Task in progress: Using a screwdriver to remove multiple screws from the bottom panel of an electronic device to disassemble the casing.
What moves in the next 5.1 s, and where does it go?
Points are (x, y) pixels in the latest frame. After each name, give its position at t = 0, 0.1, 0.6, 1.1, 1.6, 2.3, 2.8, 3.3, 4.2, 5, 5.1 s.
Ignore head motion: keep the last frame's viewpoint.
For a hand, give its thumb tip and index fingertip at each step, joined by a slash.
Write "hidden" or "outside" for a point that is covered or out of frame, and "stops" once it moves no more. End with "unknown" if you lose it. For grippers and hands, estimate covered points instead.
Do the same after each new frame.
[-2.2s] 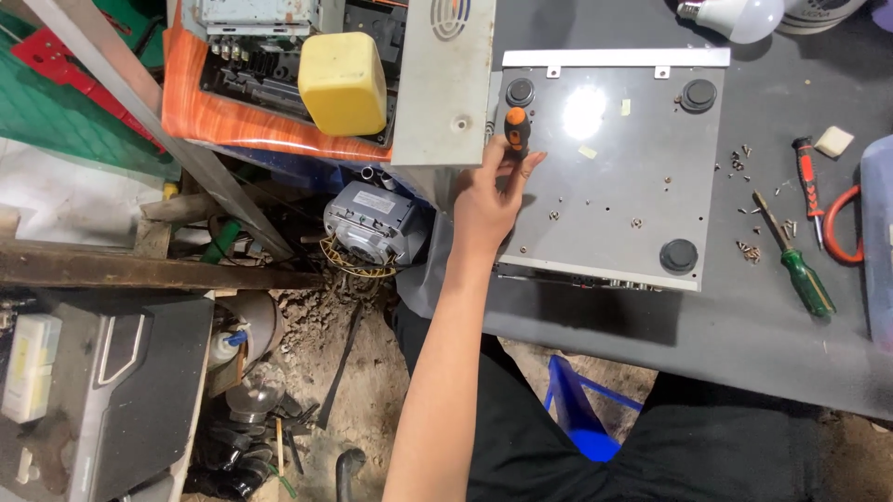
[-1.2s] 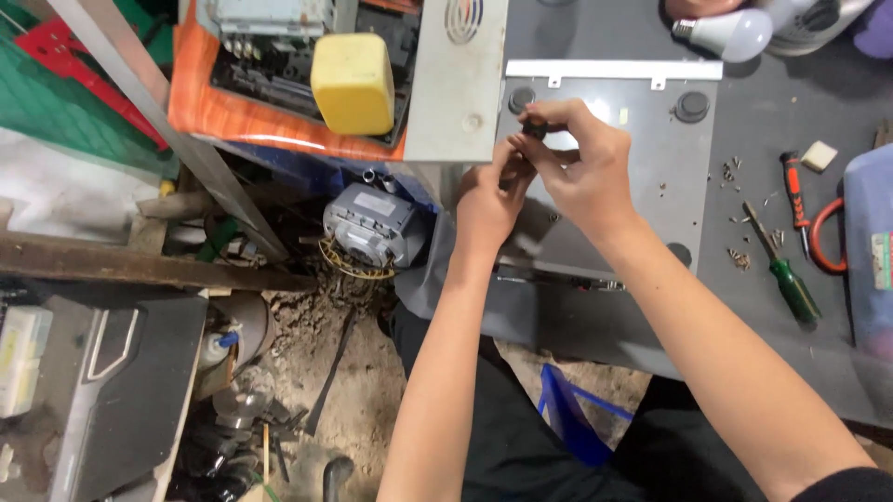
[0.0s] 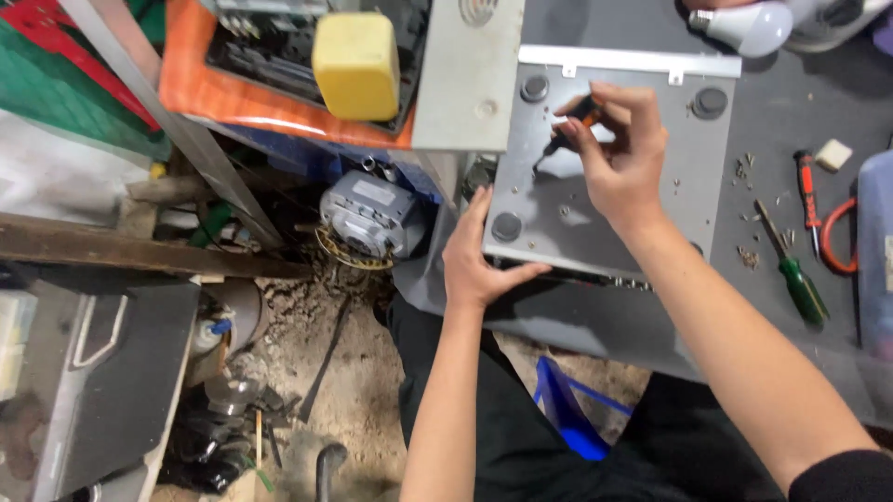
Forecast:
black screwdriver with orange cap: (569, 127) (564, 127) (568, 118) (571, 132) (573, 125) (547, 119) (542, 115) (547, 118) (543, 132) (551, 138) (544, 139)
right hand: (572, 119)/(594, 96) (564, 119)/(585, 94) (569, 98)/(581, 109) (562, 123)/(590, 124) (549, 129)/(587, 105) (525, 126)/(545, 79) (528, 113)/(533, 80) (545, 119)/(540, 82) (540, 118)/(541, 116) (568, 86)/(547, 142) (528, 102)/(541, 151)

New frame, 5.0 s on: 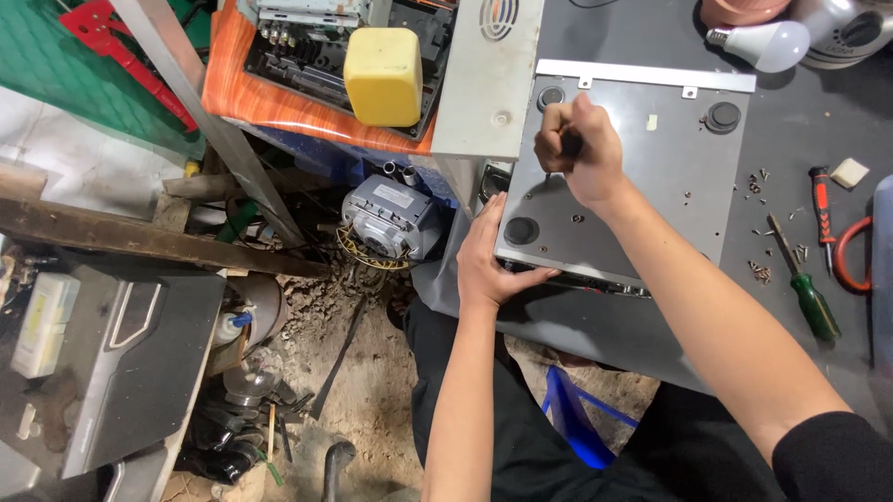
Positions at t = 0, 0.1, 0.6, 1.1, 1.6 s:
right hand: (582, 100)/(561, 152) (544, 114)/(555, 160) (529, 107)/(542, 131) (536, 68)/(581, 111) (537, 78)/(546, 113)

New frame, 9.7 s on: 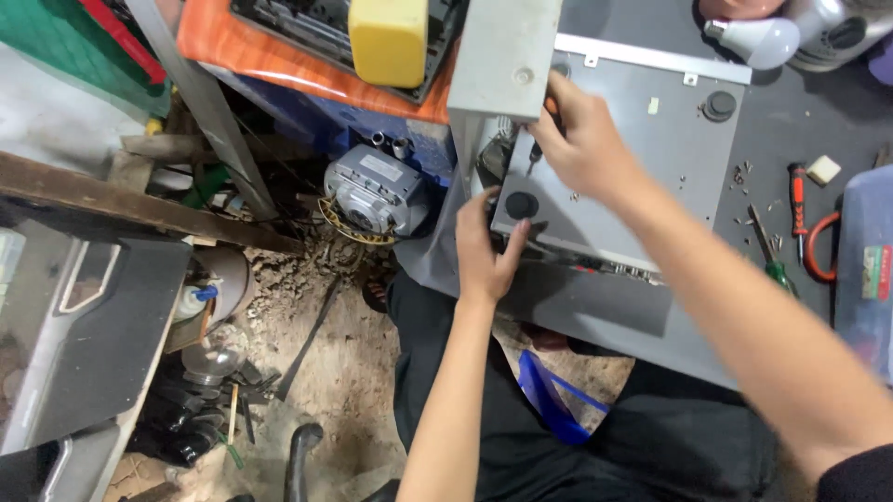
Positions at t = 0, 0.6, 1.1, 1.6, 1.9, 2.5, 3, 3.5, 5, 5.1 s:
right hand: (526, 105)/(533, 119) (558, 77)/(548, 132) (537, 81)/(557, 116) (535, 91)/(535, 105) (555, 70)/(560, 115) (528, 76)/(517, 91) (524, 85)/(554, 121) (532, 86)/(522, 117) (545, 81)/(562, 116) (533, 95)/(551, 126)

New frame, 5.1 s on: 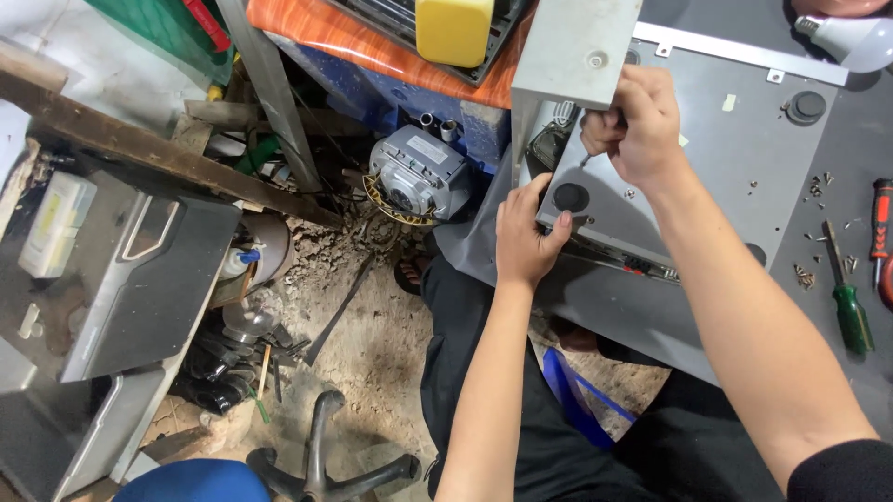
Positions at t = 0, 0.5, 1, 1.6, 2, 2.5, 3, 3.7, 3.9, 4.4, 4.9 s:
black screwdriver with orange cap: (610, 127) (601, 140) (670, 137) (671, 134) (670, 127) (665, 131) (664, 130) (673, 130) (674, 126) (661, 127) (676, 136)
gray metal electronic device with round feet: (689, 158) (689, 158) (729, 159) stops
left hand: (568, 214)/(551, 179) (571, 217)/(553, 176) (618, 231)/(587, 184) (609, 247)/(586, 187) (610, 247)/(584, 184) stops
right hand: (604, 86)/(620, 120) (616, 84)/(597, 145) (700, 73)/(675, 125) (663, 91)/(672, 134) (697, 74)/(671, 127) (678, 86)/(694, 135) (703, 59)/(675, 112) (713, 76)/(687, 133) (704, 76)/(674, 134) (684, 82)/(662, 140) (671, 100)/(675, 143)

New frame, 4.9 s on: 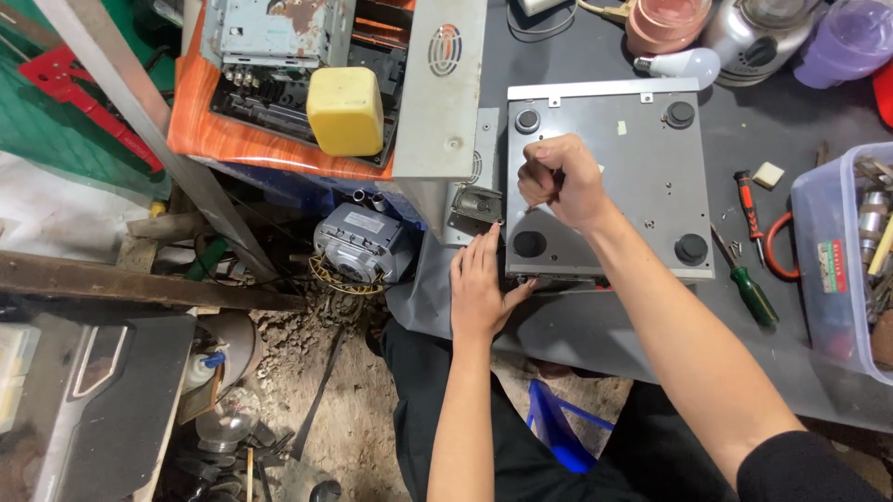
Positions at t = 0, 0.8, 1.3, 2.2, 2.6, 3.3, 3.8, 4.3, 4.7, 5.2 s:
black screwdriver with orange cap: (550, 181) (542, 176) (541, 184) (528, 180) (544, 185) (531, 181) (544, 175) (518, 196) (534, 177) (544, 186)
right hand: (536, 155)/(552, 186) (528, 137)/(554, 179) (525, 153)/(548, 186) (510, 135)/(511, 168) (525, 153)/(554, 189) (514, 168)/(528, 186) (551, 133)/(554, 178) (489, 185)/(523, 201) (530, 129)/(540, 174) (514, 168)/(559, 181)

